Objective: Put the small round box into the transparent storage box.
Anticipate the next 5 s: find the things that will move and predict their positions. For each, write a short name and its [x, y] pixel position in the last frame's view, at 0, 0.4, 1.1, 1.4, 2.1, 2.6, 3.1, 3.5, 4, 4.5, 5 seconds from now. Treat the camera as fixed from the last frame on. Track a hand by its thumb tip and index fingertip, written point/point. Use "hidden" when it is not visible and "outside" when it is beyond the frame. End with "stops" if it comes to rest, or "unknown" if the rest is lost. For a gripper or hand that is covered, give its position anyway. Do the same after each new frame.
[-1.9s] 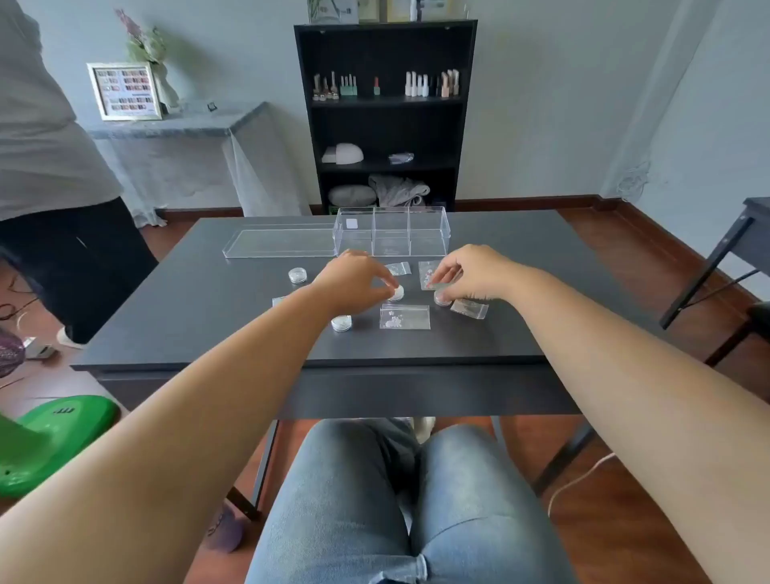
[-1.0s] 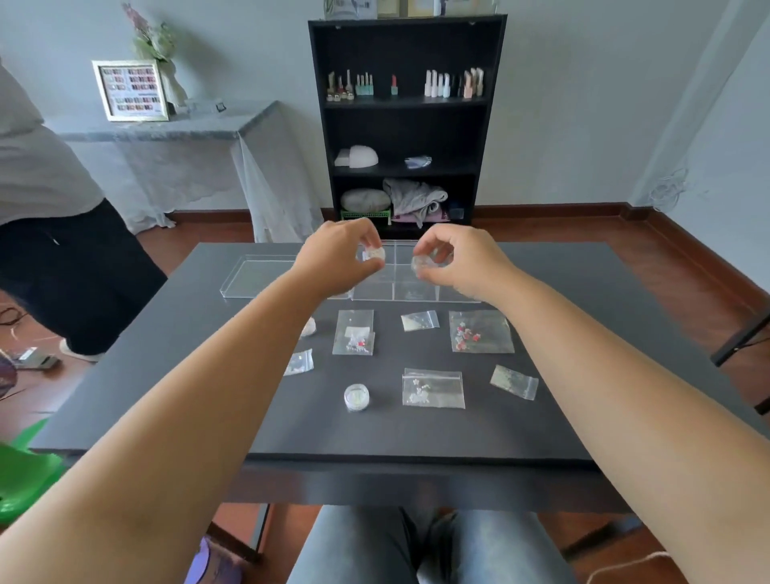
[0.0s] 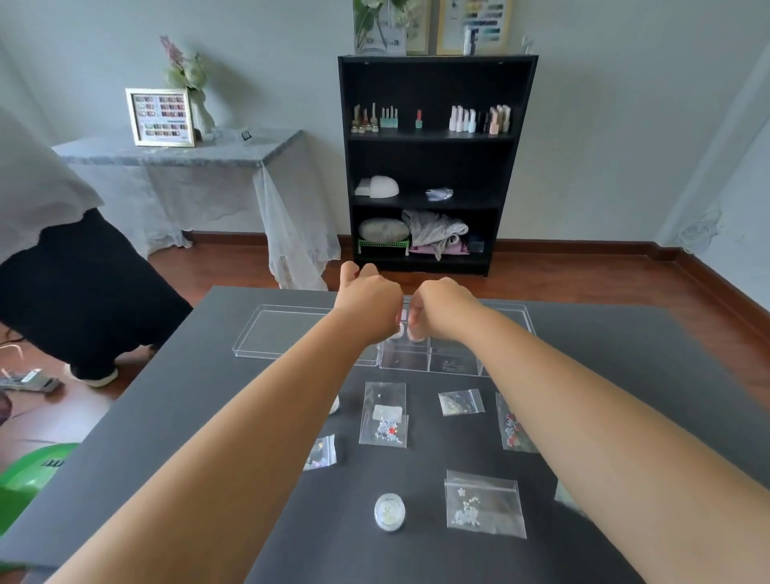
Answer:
small round box: [334, 403] [334, 403] [334, 403] [328, 403] [385, 336] [401, 347] [392, 343] stops
small round box: [390, 512] [390, 512] [390, 512] [390, 514] [422, 366] [432, 314] [425, 318] hidden hidden hidden [412, 345]
left hand: [398, 317]/[390, 319] [394, 312]/[399, 325] [351, 334]/[371, 323] [329, 413]/[339, 389] [392, 344]/[385, 326] [408, 352]/[403, 343] [398, 328]/[396, 330] [389, 351]/[384, 326] [387, 347]/[384, 328] [389, 350]/[384, 328] [389, 347]/[386, 320]
right hand: [413, 327]/[413, 327] [421, 312]/[423, 340] [434, 367]/[408, 359] [382, 507]/[376, 481] [411, 378]/[411, 372] [424, 318]/[424, 310] [418, 321]/[419, 314] [406, 342]/[412, 339] [398, 353]/[414, 343] [386, 348]/[401, 338] [424, 350]/[422, 348]

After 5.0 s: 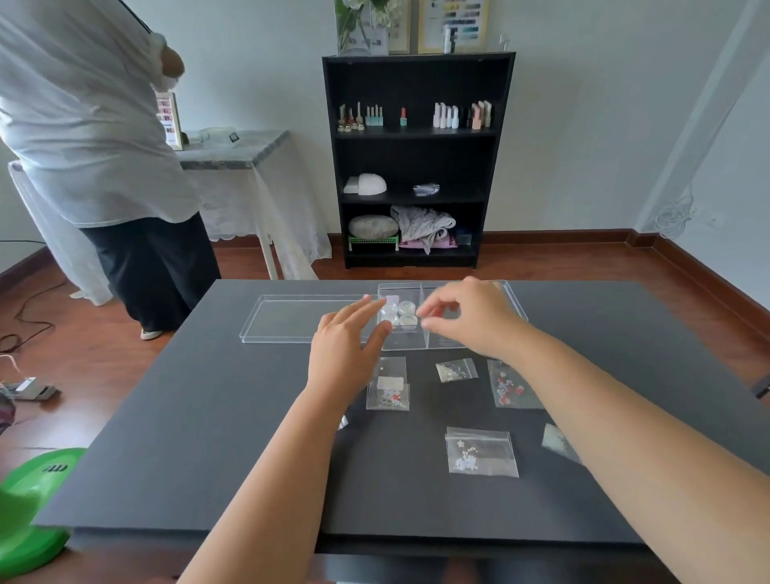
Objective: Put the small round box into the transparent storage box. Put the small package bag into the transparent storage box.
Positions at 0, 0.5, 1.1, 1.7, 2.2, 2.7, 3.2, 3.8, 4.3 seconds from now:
clear bag of white charms: [481, 452] [469, 449] [503, 389] [452, 311] [446, 323] [447, 330] [447, 330] hidden hidden
clear charm bag with white label: [389, 384] [389, 384] [409, 390] [419, 403] [424, 395] [423, 395] [432, 283] [450, 320] [449, 334]
clear bag of red charms: [514, 385] [514, 385] [514, 385] [514, 385] [514, 385] [514, 385] [536, 391] [546, 379] [517, 299]
left hand: [388, 321]/[384, 298] [403, 393]/[364, 355] [419, 409]/[401, 390] [406, 404]/[416, 399] [409, 409]/[418, 412] [408, 409]/[413, 408] [420, 300]/[402, 249] [437, 303]/[446, 280] [437, 314]/[436, 291]
right hand: [420, 321]/[418, 319] [468, 467]/[447, 416] [497, 383]/[482, 373] [466, 292]/[440, 290] [463, 302]/[435, 298] [466, 297]/[443, 294] [519, 369]/[506, 355] [524, 378]/[511, 351] [515, 296]/[519, 281]

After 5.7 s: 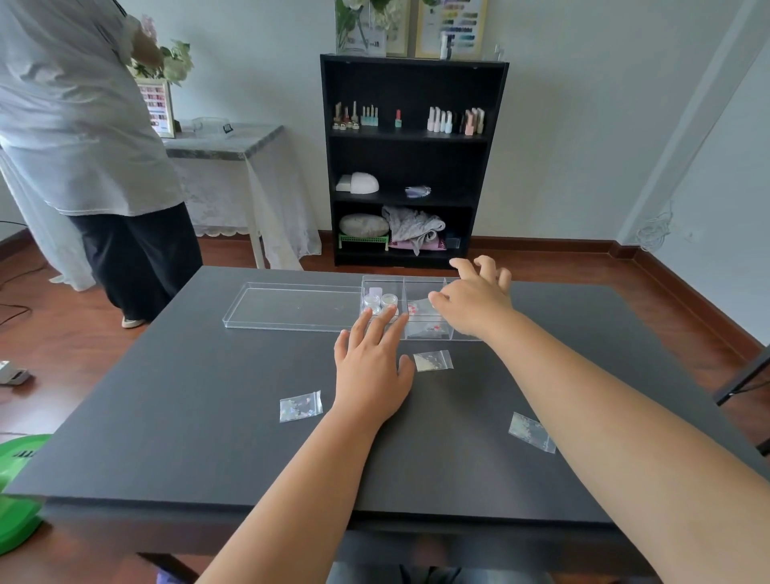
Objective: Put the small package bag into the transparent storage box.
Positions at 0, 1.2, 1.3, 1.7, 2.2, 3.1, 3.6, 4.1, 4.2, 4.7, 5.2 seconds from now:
tiny zip bag of bluish gems: [301, 406] [309, 417] [311, 415] [380, 356] [433, 298] [461, 290] [471, 295] [473, 315] stops
tiny zip bag of greenish gems: [532, 432] [532, 426] [533, 423] [526, 350] [479, 295] [474, 331] stops
left hand: [404, 353]/[404, 309] [312, 417]/[316, 403] [314, 417]/[314, 406] [379, 356]/[387, 347] [433, 291]/[441, 297] [458, 278]/[460, 280] [475, 286]/[473, 288] [455, 309]/[459, 307] [447, 323]/[453, 321] [435, 369]/[435, 351] [432, 371]/[440, 353]
right hand: [437, 289]/[442, 313] [527, 438]/[533, 429] [527, 434]/[536, 428] [527, 351]/[517, 340] [485, 289]/[480, 287] [490, 303]/[470, 325] [505, 300]/[480, 293] [508, 302]/[482, 295] [504, 303]/[479, 295] [462, 307]/[467, 327] [468, 301]/[463, 314]

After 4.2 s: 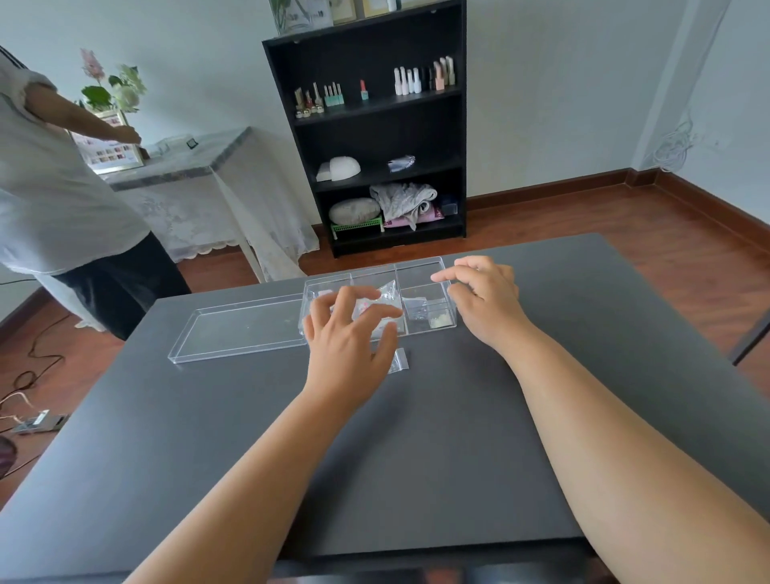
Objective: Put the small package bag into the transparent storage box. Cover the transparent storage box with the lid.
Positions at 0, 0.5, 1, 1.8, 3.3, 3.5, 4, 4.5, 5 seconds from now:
tiny zip bag of cream gems: [398, 361] [388, 362] [385, 368] [420, 318] stops
transparent rectangular lid: [239, 328] hidden hidden hidden [237, 345] [226, 365] [262, 432] [322, 361] [375, 294]
left hand: [387, 322]/[396, 316] [383, 374]/[385, 353] [381, 377]/[387, 355] [398, 272]/[394, 269] [211, 381]/[221, 367] [209, 396]/[207, 398] [222, 466]/[219, 464] [244, 380]/[241, 345] [294, 318]/[287, 301]
right hand: [459, 282]/[431, 278] [409, 297]/[422, 317] [412, 290]/[414, 303] [451, 278]/[440, 271] [459, 299]/[443, 301] [447, 323]/[434, 333] [359, 427]/[340, 375] [405, 364]/[401, 354] [453, 299]/[467, 294]

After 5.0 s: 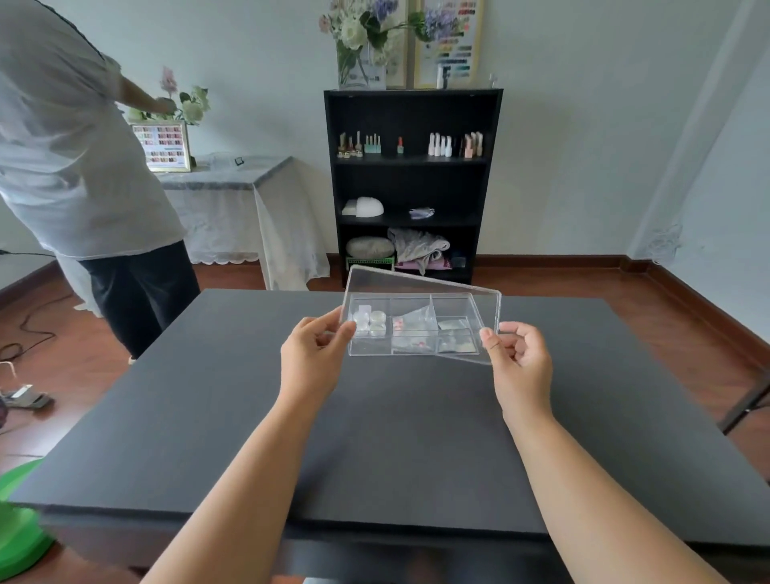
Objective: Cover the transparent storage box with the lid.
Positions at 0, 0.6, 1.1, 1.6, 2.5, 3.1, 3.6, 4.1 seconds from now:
clear charm bag with white label: [413, 342] [413, 342] [413, 342] [413, 342] [413, 342] [409, 341] [398, 319] [399, 315]
clear bag of red charms: [414, 323] [414, 323] [414, 323] [414, 323] [414, 323] [408, 320] [399, 302] [399, 298]
transparent rectangular lid: [420, 313] [416, 298] [413, 309] [412, 311] [413, 314] [406, 309] [399, 290] [398, 287]
transparent three-compartment storage box: [415, 325] [415, 325] [415, 325] [415, 325] [415, 325] [406, 325] [399, 304] [398, 300]
left hand: [351, 320]/[347, 305] [370, 321]/[353, 295] [364, 324]/[344, 303] [365, 322]/[345, 301] [369, 334]/[339, 304] [381, 336]/[386, 317] [367, 315]/[378, 296] [369, 312]/[378, 289]
right hand: [487, 327]/[499, 325] [473, 324]/[479, 291] [462, 320]/[477, 296] [463, 323]/[480, 301] [464, 335]/[490, 303] [451, 336]/[440, 311] [436, 324]/[429, 292] [435, 321]/[428, 288]

